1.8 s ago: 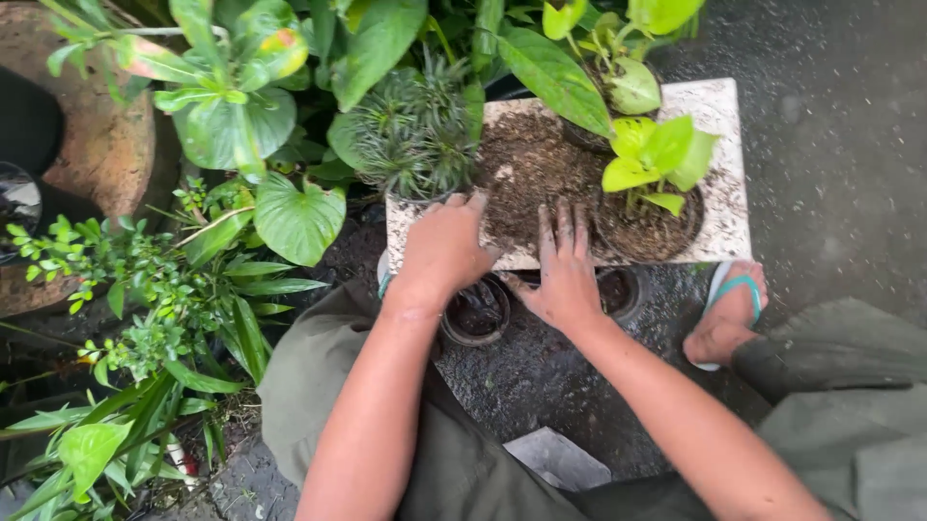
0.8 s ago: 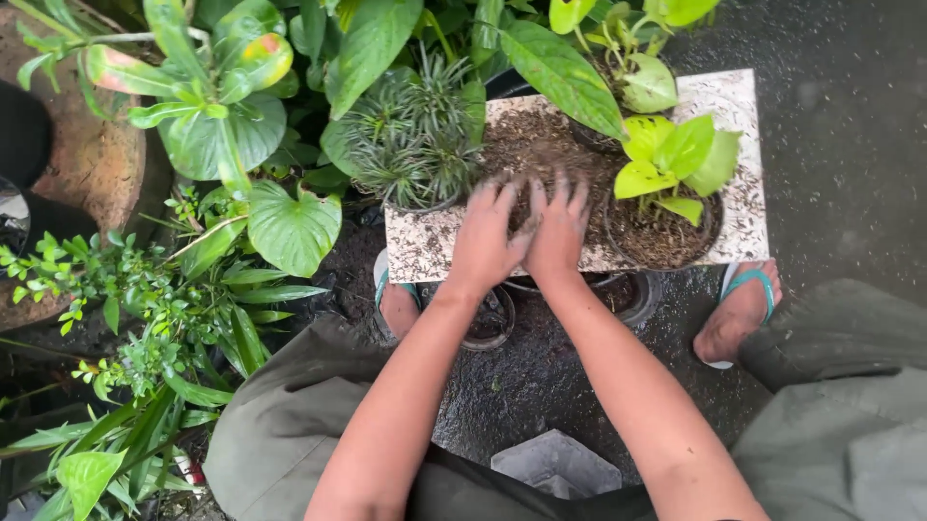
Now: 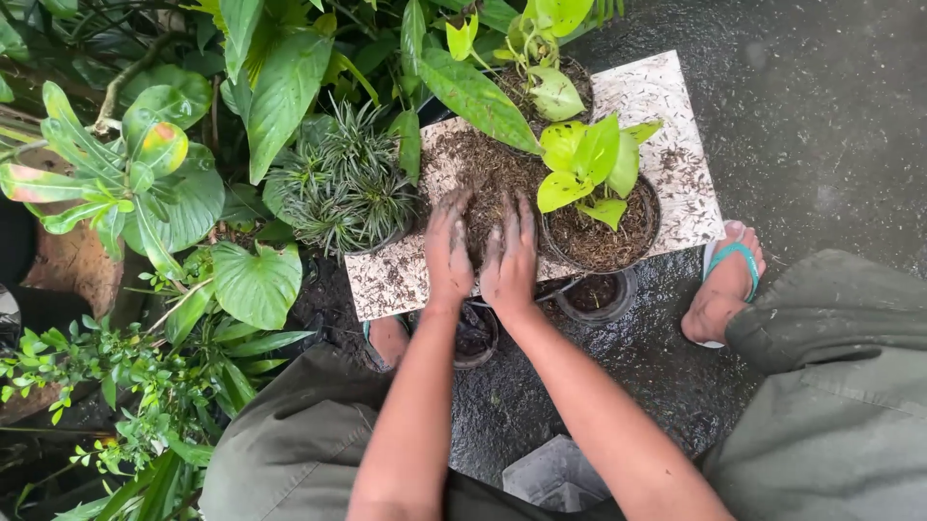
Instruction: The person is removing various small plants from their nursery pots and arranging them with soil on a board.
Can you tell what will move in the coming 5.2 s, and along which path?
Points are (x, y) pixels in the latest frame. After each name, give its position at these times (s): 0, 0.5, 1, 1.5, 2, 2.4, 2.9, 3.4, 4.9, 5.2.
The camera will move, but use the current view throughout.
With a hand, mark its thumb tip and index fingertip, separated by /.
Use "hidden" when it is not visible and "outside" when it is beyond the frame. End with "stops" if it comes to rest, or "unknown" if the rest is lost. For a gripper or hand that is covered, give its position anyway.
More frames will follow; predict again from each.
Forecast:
pile of brown potting soil: (485, 195) (472, 240) (563, 264) (602, 230) (608, 224) (490, 178) stops
left hand: (469, 215)/(473, 186) (439, 217)/(443, 214) (501, 204)/(499, 210) (486, 223)/(508, 218) (523, 215)/(536, 190) (589, 238)/(577, 211) (581, 209)/(564, 184) (566, 219)/(568, 190) (589, 238)/(578, 180) (590, 233)/(579, 185)
right hand: (500, 229)/(503, 192) (495, 212)/(495, 202) (585, 218)/(556, 212) (714, 226)/(712, 227) (691, 199)/(681, 169) (671, 156)/(666, 134) (618, 194)/(619, 174) (629, 166)/(626, 142) (647, 194)/(631, 152) (658, 183)/(646, 151)

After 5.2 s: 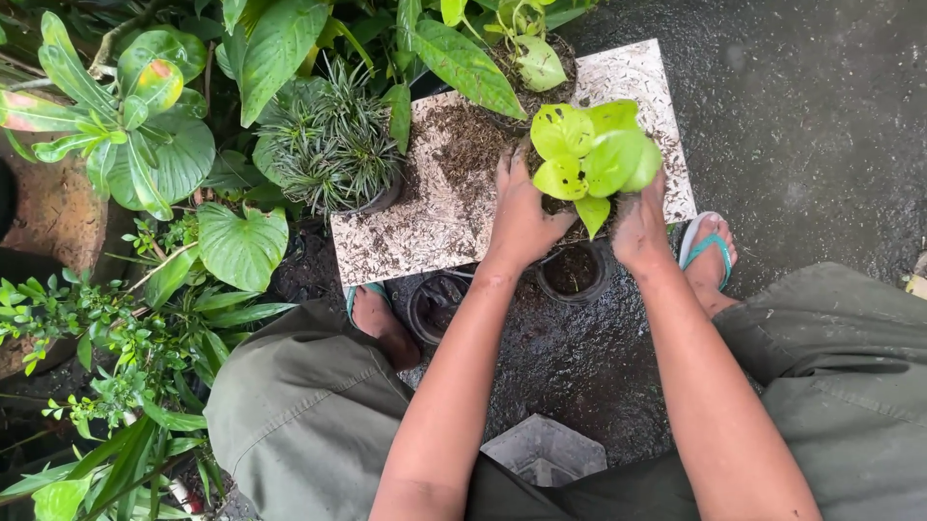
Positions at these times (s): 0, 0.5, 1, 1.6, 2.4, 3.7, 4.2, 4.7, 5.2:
lime-green pothos in black pot: (588, 181) (586, 179) (589, 179) (585, 179) (665, 81) stops
pile of brown potting soil: (469, 142) (469, 142) (469, 142) (469, 142) (469, 142) (513, 154) (506, 160) (507, 163) (499, 175)
left hand: (574, 214)/(566, 165) (574, 214)/(564, 163) (558, 229)/(544, 173) (551, 203)/(531, 174) (526, 168)/(522, 151) (502, 177)/(481, 138) (506, 179)/(517, 161) (504, 183)/(514, 159) (448, 151)/(460, 146)
right hand: (643, 166)/(634, 136) (650, 163)/(625, 135) (603, 199)/(616, 163) (604, 195)/(616, 159) (652, 167)/(667, 128) (601, 204)/(629, 172) (519, 167)/(529, 144) (523, 169)/(514, 154) (531, 134)/(542, 129)

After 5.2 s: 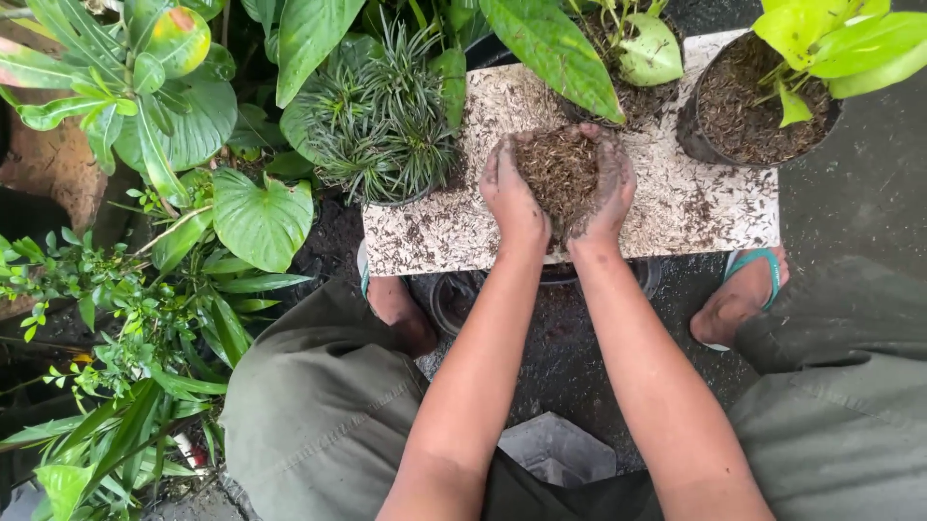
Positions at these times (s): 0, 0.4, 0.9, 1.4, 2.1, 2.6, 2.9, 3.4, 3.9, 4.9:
pile of brown potting soil: (558, 174) (556, 162) (550, 168) (583, 161) (583, 161) (583, 161) (552, 181) (556, 169) (566, 166) (556, 175)
left hand: (506, 142)/(517, 137) (543, 210)/(551, 170) (533, 276)/(543, 219) (494, 287)/(497, 241) (388, 186)/(372, 200) (397, 189)/(405, 200) (398, 186)/(392, 197) (525, 260)/(517, 197) (525, 236)/(534, 196) (543, 259)/(550, 211)
right hand: (605, 133)/(608, 126) (557, 197)/(550, 166) (557, 177)/(561, 144) (475, 135)/(464, 115) (449, 197)/(467, 135) (480, 191)/(480, 168) (507, 183)/(506, 168) (584, 192)/(577, 173) (588, 248)/(566, 208) (594, 239)/(586, 190)

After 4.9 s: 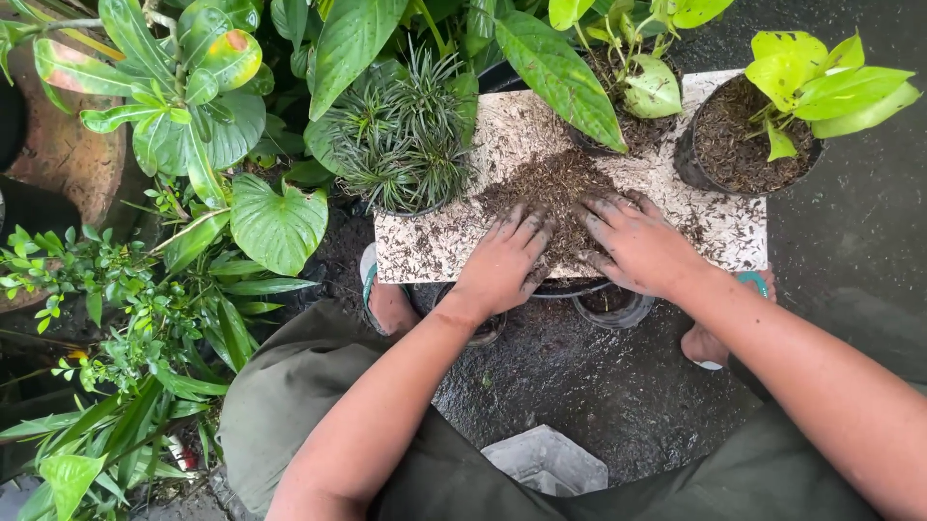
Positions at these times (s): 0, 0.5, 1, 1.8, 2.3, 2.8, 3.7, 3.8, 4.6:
spiky mondo grass clump: (404, 140) (404, 140) (408, 122) (416, 130) (417, 143) (430, 120) (569, 141) (593, 142) (746, 210)
pile of brown potting soil: (555, 195) (559, 210) (549, 226) stops
left hand: (541, 273)/(549, 228) (535, 236)/(518, 239) (391, 208)/(346, 139) (373, 182)/(334, 117) (379, 172)/(367, 116) (379, 175)/(366, 103) (532, 191)/(540, 119) (564, 196)/(579, 116) (759, 270)/(776, 235)
right hand: (590, 257)/(583, 211) (587, 213)/(589, 193) (453, 184)/(452, 113) (425, 136)/(424, 101) (429, 167)/(410, 127) (460, 153)/(458, 118) (574, 189)/(562, 122) (607, 195)/(598, 113) (762, 256)/(778, 219)

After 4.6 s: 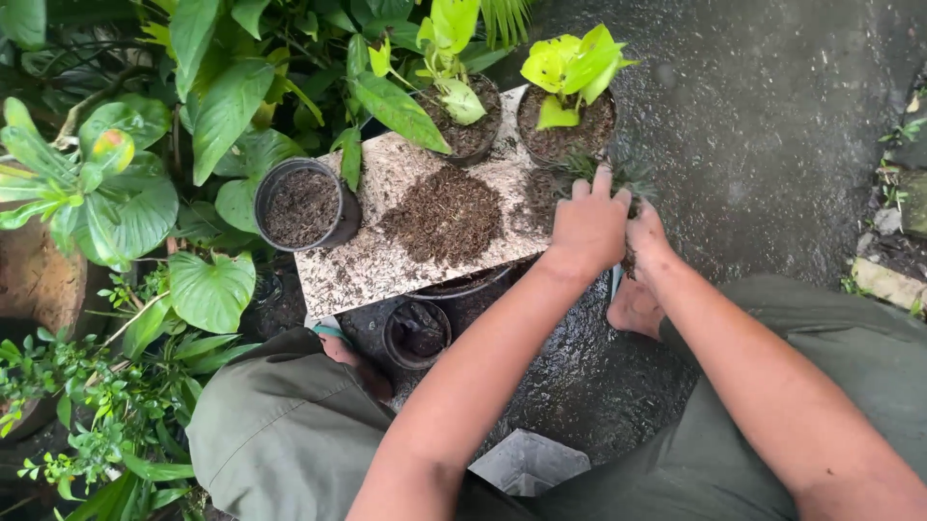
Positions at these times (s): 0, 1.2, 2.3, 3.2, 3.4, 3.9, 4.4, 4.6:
spiky mondo grass clump: (587, 181) (583, 200) stops
gray plastic nursery pot: (306, 205) (306, 205) (307, 209) (344, 212) (349, 215) (387, 211) (380, 221) (385, 220)
left hand: (612, 228)/(620, 196) (581, 258)/(570, 209) (305, 237)/(293, 246) (314, 215)/(323, 244) (323, 206)/(344, 235) (382, 209)/(346, 226) (416, 241)/(351, 199) (426, 242)/(365, 202)
right hand: (593, 215)/(599, 181) (639, 209)/(635, 206) (422, 254)/(433, 218) (369, 186)/(389, 193) (380, 194)/(388, 198) (433, 206)/(448, 204) (473, 225)/(471, 231) (475, 224)/(474, 228)

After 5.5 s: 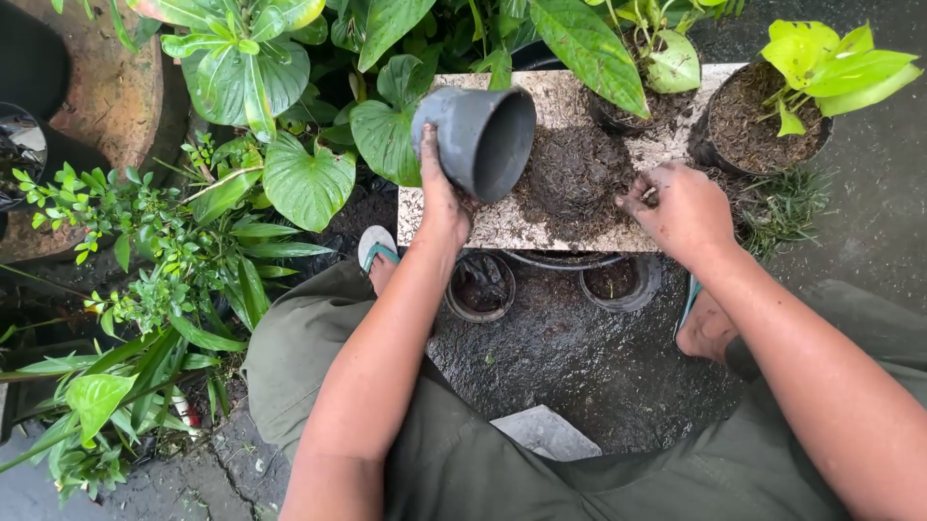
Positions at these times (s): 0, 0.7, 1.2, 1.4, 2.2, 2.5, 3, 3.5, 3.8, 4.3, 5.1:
gray plastic nursery pot: (475, 140) (434, 134) stops
pile of brown potting soil: (575, 177) (551, 175) (561, 172) (572, 170) (574, 169) (571, 161) (566, 158) (582, 160) (577, 148) (571, 157) (567, 147)
left hand: (429, 111)/(442, 146) (400, 159)/(451, 167) (562, 239)/(531, 184) (543, 249)/(573, 164) (536, 212)/(555, 163) (530, 198)/(541, 151) (575, 220)/(532, 136) (556, 216)/(549, 127) (555, 207)/(551, 136) (554, 199)/(549, 143) (573, 171)/(550, 115)
right hand: (628, 193)/(638, 195) (560, 217)/(559, 164) (569, 228)/(572, 175) (569, 235)/(594, 163) (582, 227)/(596, 167) (601, 210)/(603, 159) (565, 158)/(571, 120) (610, 166)/(632, 142) (553, 192)/(601, 143) (560, 195)/(600, 148) (578, 169)/(580, 135)

